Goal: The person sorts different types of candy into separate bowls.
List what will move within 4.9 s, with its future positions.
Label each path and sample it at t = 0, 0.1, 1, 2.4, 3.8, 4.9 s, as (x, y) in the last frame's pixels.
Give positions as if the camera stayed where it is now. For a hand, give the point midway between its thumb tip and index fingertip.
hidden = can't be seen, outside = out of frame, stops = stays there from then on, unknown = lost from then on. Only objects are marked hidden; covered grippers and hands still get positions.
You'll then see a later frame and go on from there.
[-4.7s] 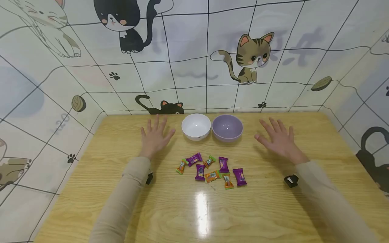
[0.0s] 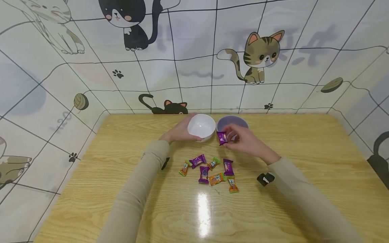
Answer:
purple wrapped candy: (222, 138) (221, 136) (208, 125) (201, 133) stops
right hand: (225, 140) (224, 138) (211, 126) (217, 136) (229, 166) (230, 170)

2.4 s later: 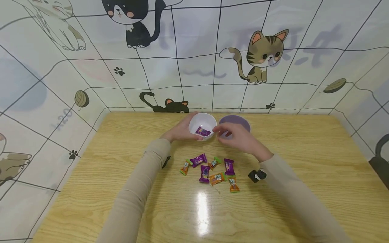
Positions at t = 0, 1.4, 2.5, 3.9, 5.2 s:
purple wrapped candy: (229, 167) (229, 167) (227, 167) (223, 155) (211, 133)
right hand: (219, 136) (230, 166) (231, 170) (226, 157) (213, 134)

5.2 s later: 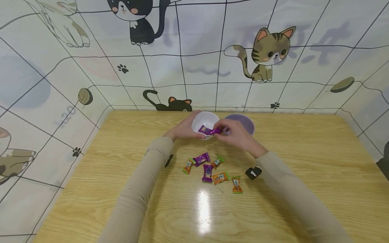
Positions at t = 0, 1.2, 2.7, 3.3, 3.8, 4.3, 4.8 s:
purple wrapped candy: (215, 132) (206, 127) stops
orange and green wrapped candy: (218, 162) (218, 162) (218, 162) (218, 162) (221, 161) (227, 160) (235, 159)
right hand: (217, 133) (221, 137) (223, 162) (222, 164) (224, 162) (231, 161) (238, 161)

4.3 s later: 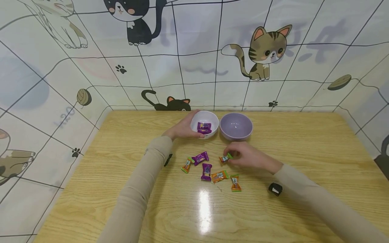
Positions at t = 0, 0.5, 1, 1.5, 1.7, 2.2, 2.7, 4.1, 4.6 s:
orange and green wrapped candy: (226, 159) (233, 158) (239, 147) (242, 136) (241, 134) (240, 128) (234, 132) stops
right hand: (229, 160) (237, 159) (243, 149) (245, 137) (245, 134) (244, 128) (249, 134) (240, 178) (236, 181)

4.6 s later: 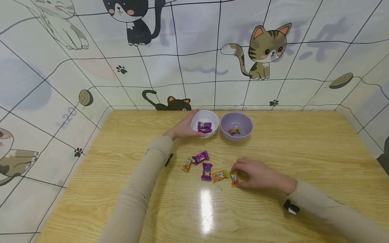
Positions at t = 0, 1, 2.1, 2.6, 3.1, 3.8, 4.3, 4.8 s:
orange and green wrapped candy: (234, 179) (233, 177) (244, 156) (245, 143) (246, 131) (238, 130) stops
right hand: (237, 181) (236, 177) (247, 155) (248, 143) (250, 132) (251, 125) (253, 132) (244, 145)

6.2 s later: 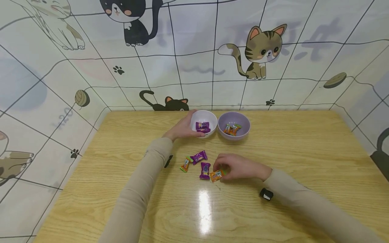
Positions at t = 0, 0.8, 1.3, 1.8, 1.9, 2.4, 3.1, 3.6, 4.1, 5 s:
orange and green wrapped candy: (218, 175) (218, 174) (217, 174) (217, 173) (218, 172) (224, 158) (237, 137) (240, 127) (231, 132) (231, 132)
right hand: (220, 177) (221, 176) (221, 175) (221, 174) (221, 174) (227, 159) (243, 140) (244, 129) (242, 124) (236, 146)

